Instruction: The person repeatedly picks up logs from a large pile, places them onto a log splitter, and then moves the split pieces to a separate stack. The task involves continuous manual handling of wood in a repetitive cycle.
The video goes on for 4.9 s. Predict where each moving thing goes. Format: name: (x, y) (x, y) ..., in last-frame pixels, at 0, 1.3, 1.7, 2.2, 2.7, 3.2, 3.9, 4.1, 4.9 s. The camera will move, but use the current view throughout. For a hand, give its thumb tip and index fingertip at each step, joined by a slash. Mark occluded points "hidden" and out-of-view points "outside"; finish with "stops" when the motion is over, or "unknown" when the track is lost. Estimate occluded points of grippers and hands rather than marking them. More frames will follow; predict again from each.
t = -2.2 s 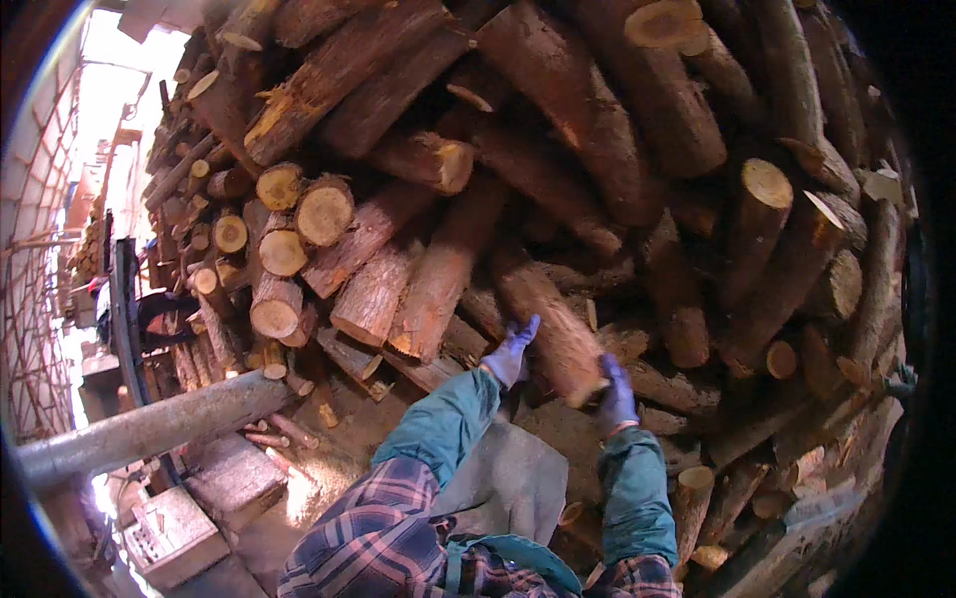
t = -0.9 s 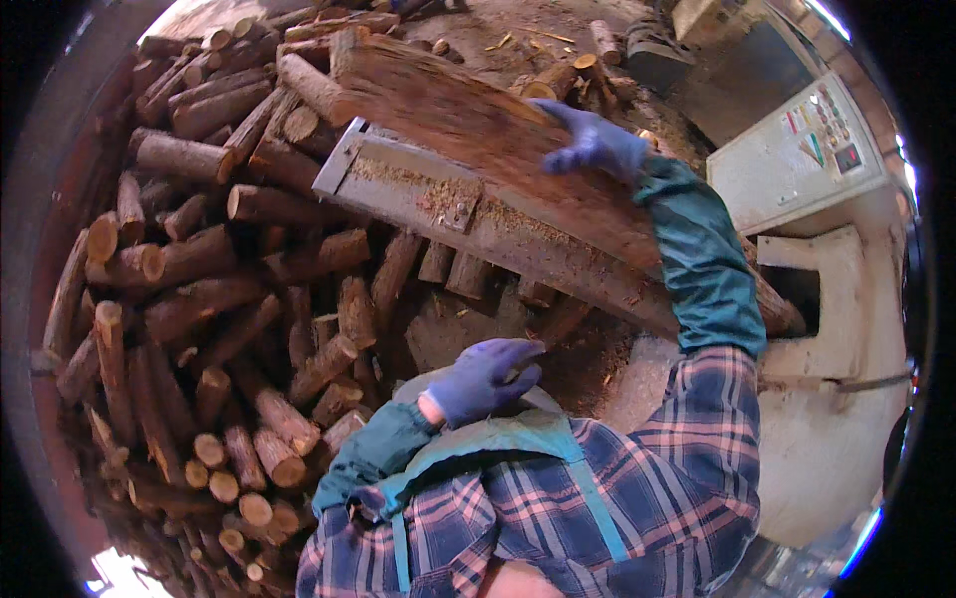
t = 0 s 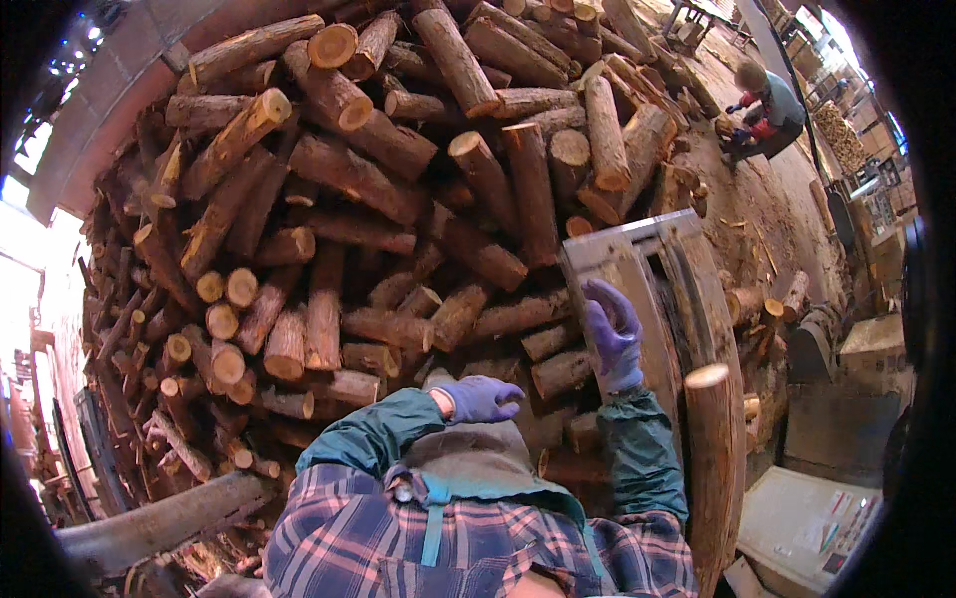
long light-brown log: (605, 132) (590, 130) (602, 136) (598, 147) (585, 162) (572, 153) (594, 228) (696, 309) (714, 514)
left hand: (516, 409)/(518, 395) (585, 169)/(580, 178) (602, 160)/(591, 170) (575, 153)/(572, 158) (559, 153)/(564, 175) (565, 207)/(525, 179) (546, 292)/(542, 241) (616, 401)/(635, 388) (525, 442)/(526, 427)
right hand: (593, 305)/(598, 281) (590, 170)/(607, 172) (607, 153)/(596, 170) (599, 162)/(585, 176) (596, 162)/(571, 179) (589, 151)/(557, 146) (632, 256)/(612, 210) (738, 403)/(748, 325) (735, 420)/(736, 408)

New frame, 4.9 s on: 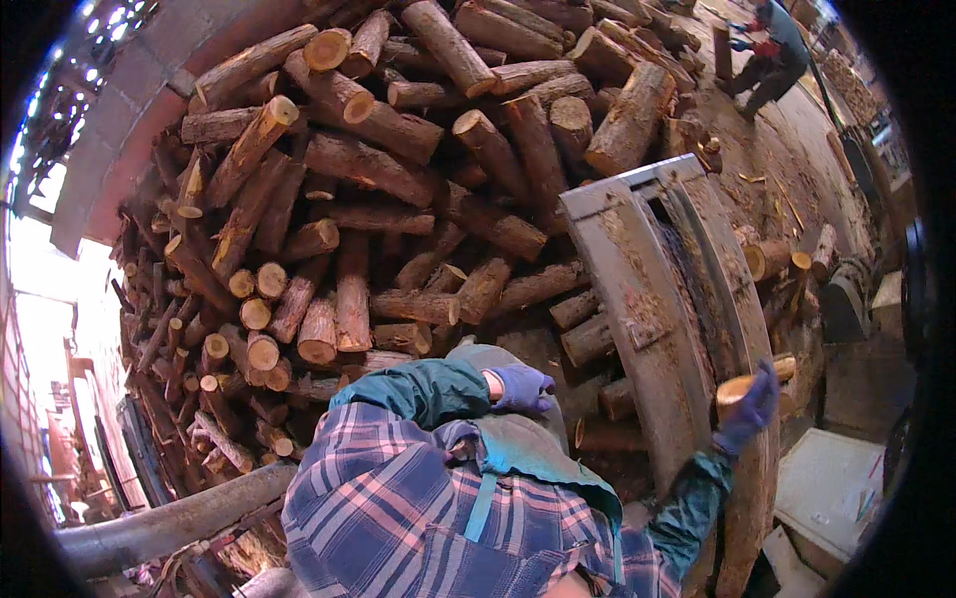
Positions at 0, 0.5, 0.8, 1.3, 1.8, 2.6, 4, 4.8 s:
long light-brown log: (742, 478) (740, 439) (740, 439) (740, 439) (740, 439) (740, 439) (740, 439) hidden
brown bark log: (493, 154) (493, 154) (495, 158) (514, 227) (511, 247) (464, 279) (740, 452) (743, 516)
left hand: (549, 404)/(551, 391) (491, 163)/(481, 158) (486, 120)/(472, 116) (493, 226)/(484, 220) (507, 225)/(497, 223) (465, 312)/(433, 290) (593, 407)/(606, 401) (508, 197)/(508, 197)
right hand: (760, 376)/(761, 363) (493, 286)/(489, 284) (509, 275)/(504, 281) (534, 222)/(516, 223) (520, 233)/(513, 246) (497, 255)/(478, 248) (767, 412)/(768, 415) (502, 249)/(502, 243)

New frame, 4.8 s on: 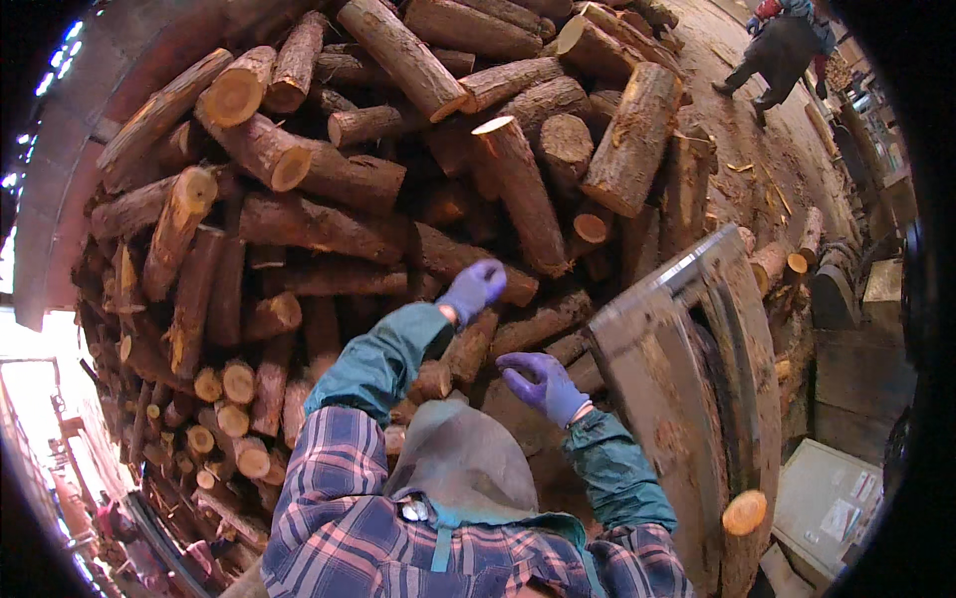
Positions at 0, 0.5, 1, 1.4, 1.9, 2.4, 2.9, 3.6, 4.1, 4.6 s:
reddish log with white streaks: (523, 194) (519, 182) (513, 220) (528, 331) (463, 403) (606, 466) (737, 493) (736, 509) hidden hidden
left hand: (504, 264)/(502, 258) (510, 111)/(503, 110) (502, 206)/(497, 194) (505, 395)/(501, 393) (465, 398)/(443, 392) (559, 484)/(527, 436) (629, 573)/(642, 569) (554, 527)/(553, 514) (335, 449)/(330, 441) (253, 395)/(235, 383)
right hand: (510, 367)/(508, 352) (509, 345)/(511, 338) (558, 266)/(530, 261) (554, 338)/(532, 335) (487, 379)/(460, 385) (640, 463)/(623, 392) (766, 491)/(770, 484) (747, 452)/(745, 434) (456, 469)/(453, 465) (234, 193)/(257, 184)

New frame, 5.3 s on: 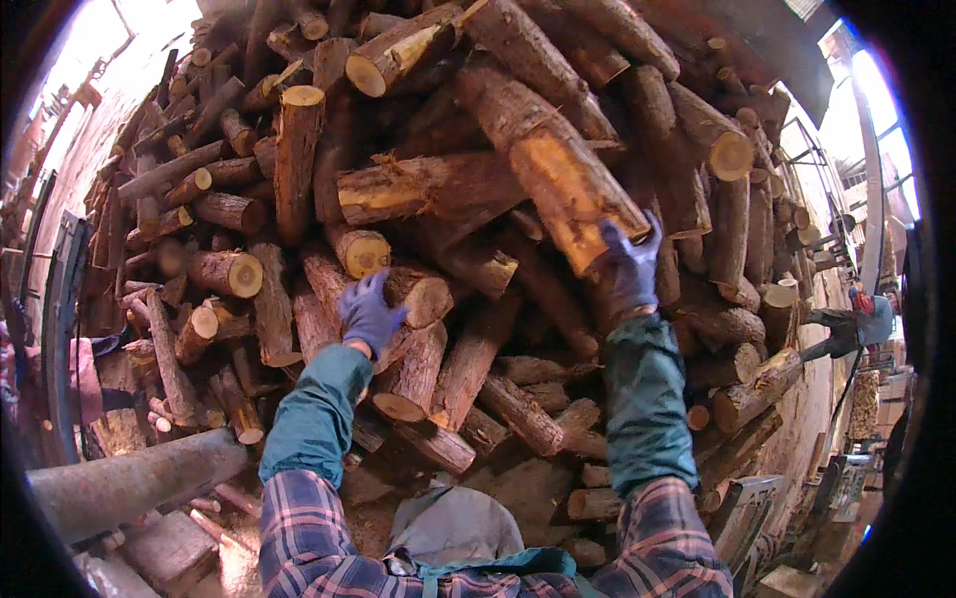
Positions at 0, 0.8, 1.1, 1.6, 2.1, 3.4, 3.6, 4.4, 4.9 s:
thick log with yellow bare patch: (553, 164) (511, 451) (507, 512) outside outside hidden hidden outside outside
log with frayed bark: (441, 182) (441, 182) (441, 182) (441, 182) (441, 182) (501, 271) (519, 268) (566, 424) (725, 584)
left hand: (414, 300)/(394, 273) (493, 507)/(481, 476) (505, 563)/(491, 534) outside outside (470, 215)/(452, 215) (482, 230)/(457, 215) (529, 470)/(511, 435) outside/(641, 570)
right hand: (604, 227)/(639, 212) (551, 448)/(511, 437) (538, 509)/(509, 494) outside outside (534, 433)/(522, 434) (524, 364)/(496, 371) (553, 418)/(527, 412) (707, 524)/(701, 499)

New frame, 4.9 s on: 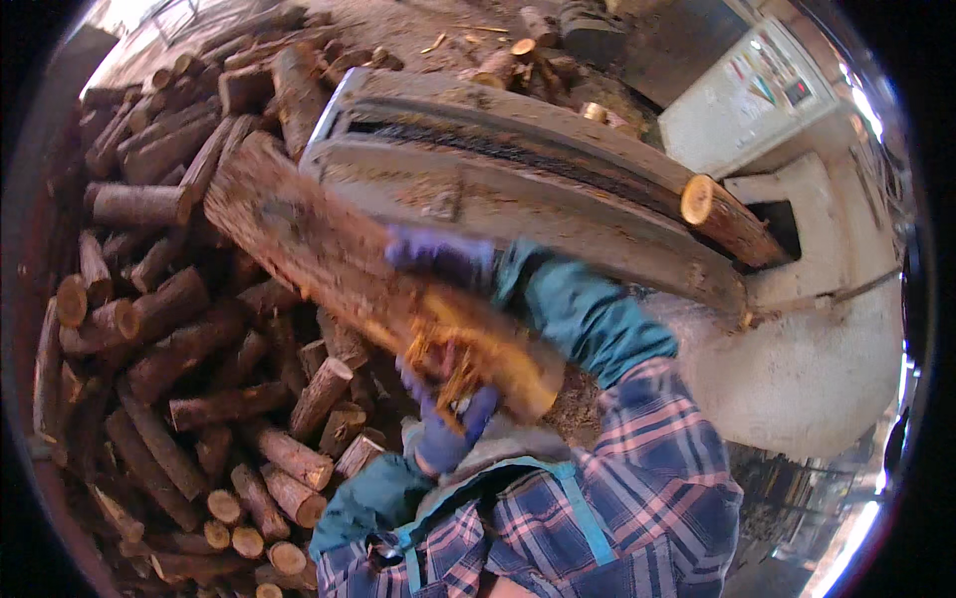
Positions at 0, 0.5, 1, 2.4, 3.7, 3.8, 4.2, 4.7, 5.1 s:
log with frayed bark: (381, 284) (633, 184) (635, 192) hidden hidden hidden hidden hidden hidden
dark log with yellow knot: (229, 405) (229, 405) (229, 405) (261, 416) (485, 133) (532, 180) (523, 174) hidden hidden
thick rough-barked log: hidden hidden hidden hidden hidden hidden hidden (75, 322) (70, 343)
left hand: (487, 394)/(436, 349) (568, 357)/(565, 340) (369, 436)/(370, 438) (226, 413)/(206, 423) (431, 212)/(443, 199) (395, 252)/(408, 244) (350, 293)/(358, 286) (202, 325)/(205, 323) (100, 326)/(103, 342)
right hand: (360, 255)/(347, 251) (616, 183)/(631, 145) (619, 139)/(610, 133) (238, 389)/(248, 412) (574, 169)/(554, 95) (574, 209)/(567, 156) (577, 148)/(569, 137) (192, 266)/(191, 260) (102, 310)/(109, 294)

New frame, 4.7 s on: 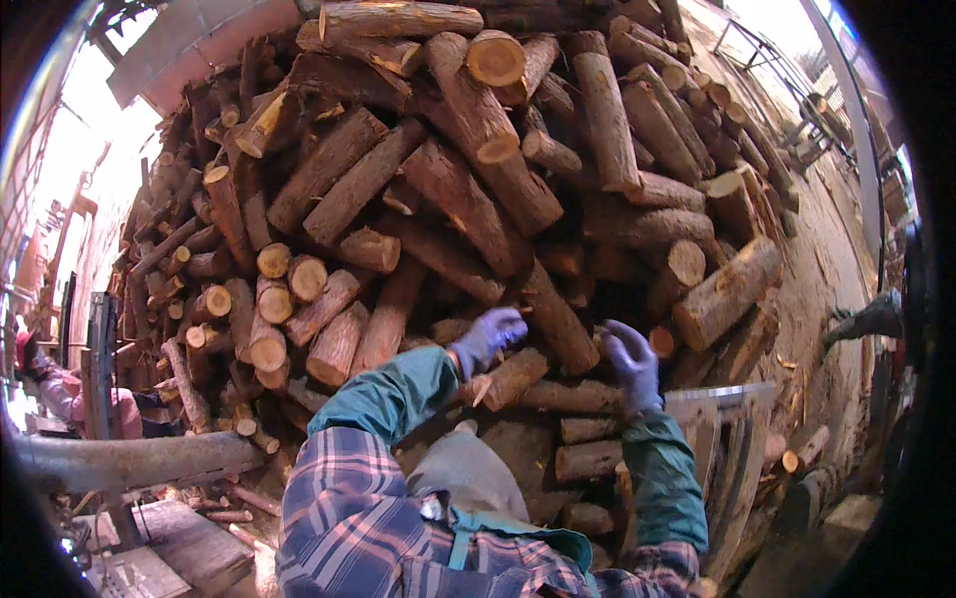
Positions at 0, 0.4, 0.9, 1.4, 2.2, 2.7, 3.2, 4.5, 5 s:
thick rough-barked log: (471, 97) (432, 83) (465, 105) (404, 155) (420, 325) (453, 361) (615, 465) outside hidden
left hand: (524, 324)/(523, 321) (461, 116)/(437, 116) (478, 145)/(488, 140) (395, 236)/(422, 230) (397, 310)/(425, 321) (425, 338)/(456, 350) (555, 366)/(600, 377) (377, 500)/(376, 494) (317, 419)/(325, 419)
right hand: (610, 340)/(611, 322) (485, 120)/(503, 119) (514, 156)/(521, 159) (434, 164)/(447, 175) (426, 318)/(418, 341) (461, 355)/(455, 364) (609, 509)/(639, 444) (663, 559)/(665, 542) (400, 496)/(397, 488)

